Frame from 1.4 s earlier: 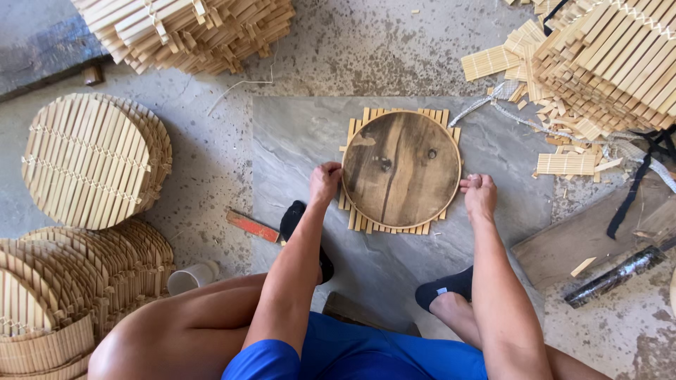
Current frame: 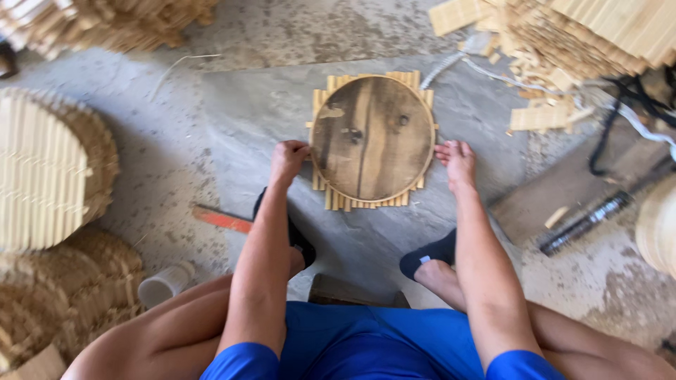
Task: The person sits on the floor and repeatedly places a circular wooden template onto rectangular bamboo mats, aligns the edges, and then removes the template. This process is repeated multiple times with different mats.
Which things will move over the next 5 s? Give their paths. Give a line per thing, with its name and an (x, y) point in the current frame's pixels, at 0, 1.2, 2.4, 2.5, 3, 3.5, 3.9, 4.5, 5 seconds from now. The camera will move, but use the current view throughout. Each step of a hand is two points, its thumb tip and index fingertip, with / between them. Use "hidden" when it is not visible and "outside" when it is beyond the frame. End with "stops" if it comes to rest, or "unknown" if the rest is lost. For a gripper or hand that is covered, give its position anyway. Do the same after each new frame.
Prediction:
round wooden template: (373, 138) (368, 130) (364, 132) stops
right hand: (453, 139)/(444, 141) (448, 135)/(438, 136) (438, 133)/(430, 135) (439, 134)/(431, 136) (446, 131)/(438, 133) (445, 130)/(438, 132) (443, 130)/(436, 133) (446, 130)/(438, 132) (440, 132)/(432, 134)

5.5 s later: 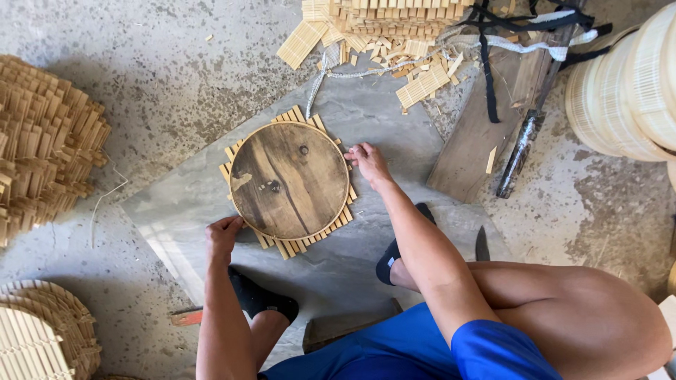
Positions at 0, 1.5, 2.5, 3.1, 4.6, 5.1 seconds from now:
round wooden template: (289, 180) (278, 183) (272, 183) stops
small marking pen: (345, 156) (353, 150) (269, 171) (301, 227) hidden hidden
left hand: (242, 219)/(241, 217) (303, 204)/(261, 168) (292, 201)/(258, 171) stops
right hand: (356, 146)/(351, 151) (361, 142)/(357, 145) (277, 185)/(277, 180) (308, 238)/(308, 231) (300, 255)/(285, 236) (287, 255)/(264, 237)

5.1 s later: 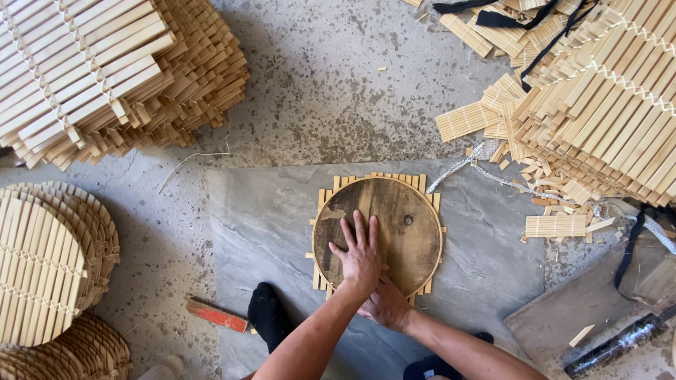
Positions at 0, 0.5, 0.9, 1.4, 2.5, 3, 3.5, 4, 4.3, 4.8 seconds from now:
round wooden template: (377, 237) (378, 236) (377, 238) (376, 235) (372, 229) (381, 228) (372, 223) (358, 233) (361, 227) (361, 227)
small marking pen: hidden hidden hidden hidden (441, 233) (442, 233) (448, 228) (332, 196) hidden hidden
left hand: (388, 268)/(372, 216) (389, 270)/(372, 217) (388, 269)/(372, 217) (387, 264)/(370, 214) (384, 259)/(369, 206) (389, 259)/(376, 205) (381, 256)/(365, 203) (369, 262)/(355, 212) (362, 241)/(358, 217) (365, 241)/(362, 214)
right hand: (354, 311)/(345, 282) (352, 311)/(344, 282) (353, 306)/(344, 284) (382, 316)/(367, 308) (454, 229)/(443, 232) (452, 229)/(441, 232) (456, 226)/(447, 227) (338, 197)/(338, 193) (295, 208)/(297, 206) (311, 197)/(306, 194)

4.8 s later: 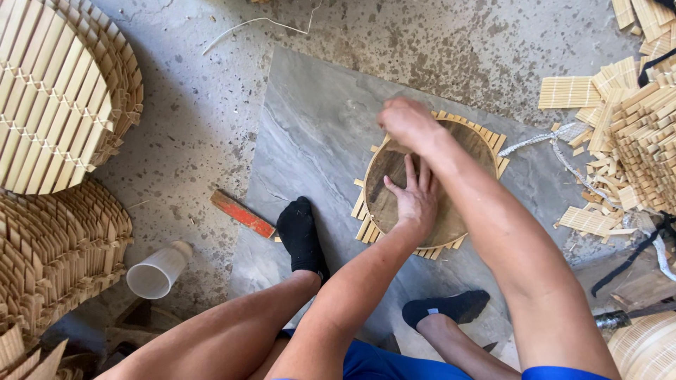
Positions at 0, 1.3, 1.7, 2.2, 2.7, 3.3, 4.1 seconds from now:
round wooden template: (430, 184) (448, 193) (446, 195) (444, 191) (436, 192) stops
small marking pen: hidden hidden (508, 208) (488, 241) hidden hidden hidden
left hand: (429, 199)/(434, 171) (444, 227)/(457, 172) (443, 228)/(454, 172) (442, 226)/(452, 169) (435, 223)/(442, 169) (434, 199)/(444, 166) (437, 198)/(447, 165)
right hand: (391, 134)/(387, 130) (517, 192)/(520, 191) (510, 208)/(511, 209) (488, 242)/(490, 242) (391, 247)/(391, 237) (360, 201)/(360, 195) (366, 211)/(366, 206)

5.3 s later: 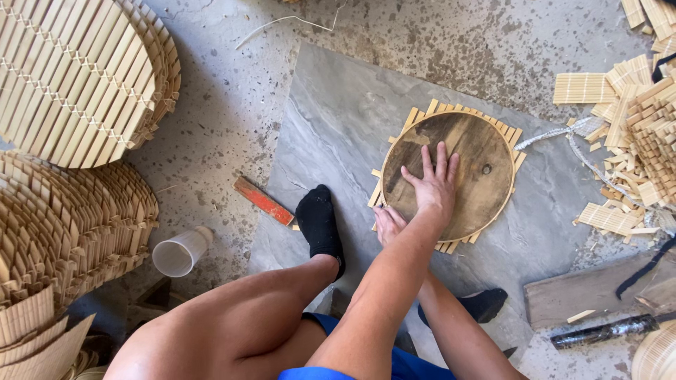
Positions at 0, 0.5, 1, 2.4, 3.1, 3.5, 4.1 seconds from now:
round wooden template: (448, 175) (460, 167) (473, 169) (450, 160) (452, 171) (474, 179) (387, 147)
small marking pen: hidden hidden hidden hidden (510, 128) (512, 209) (464, 210)
left hand: (447, 189)/(458, 156) (453, 194)/(464, 147) (460, 208)/(472, 148) (475, 183)/(461, 147) (451, 185)/(464, 150) (448, 179)/(446, 141) (342, 103)/(327, 98)
right hand: (380, 226)/(377, 216) (407, 241)/(404, 234) (478, 257)/(469, 244) (390, 155)/(390, 154) (521, 131)/(519, 131) (521, 212)/(515, 211) (472, 210)/(460, 208)

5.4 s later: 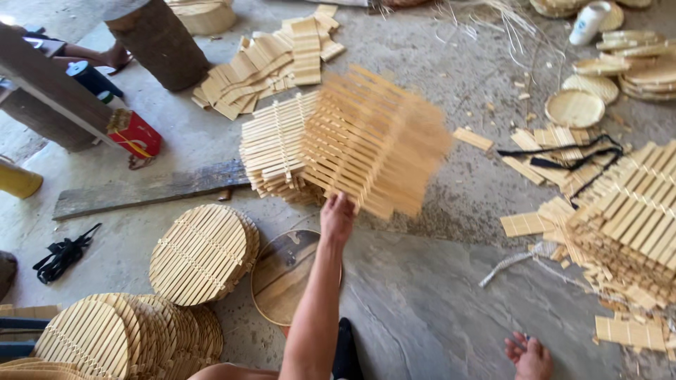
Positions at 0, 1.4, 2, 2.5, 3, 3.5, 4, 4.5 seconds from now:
round wooden template: (290, 278) (290, 278) (290, 278) (290, 278) (290, 278) (308, 252) (326, 248) (462, 303)
bamboo slat mat: (372, 141) (355, 110) stops
bamboo slat mat: (639, 211) outside outside (468, 267) (450, 295) (443, 294) stops
small marking pen: (525, 338) (536, 310) (526, 311) (518, 317) (511, 323) (520, 322) stops
left hand: (342, 194)/(344, 194) (626, 211)/(613, 200) (649, 186)/(644, 180) (396, 267)/(404, 262) (392, 277)/(391, 275) (329, 284)/(324, 284) (332, 290)/(333, 288) (386, 304)/(393, 304)
right hand: (534, 330)/(525, 327) (548, 310)/(534, 307) (537, 311)/(524, 311) (556, 331)/(544, 329) (517, 320)/(511, 324) (529, 316)/(523, 316) (534, 316)/(525, 317) (534, 320)/(523, 320)

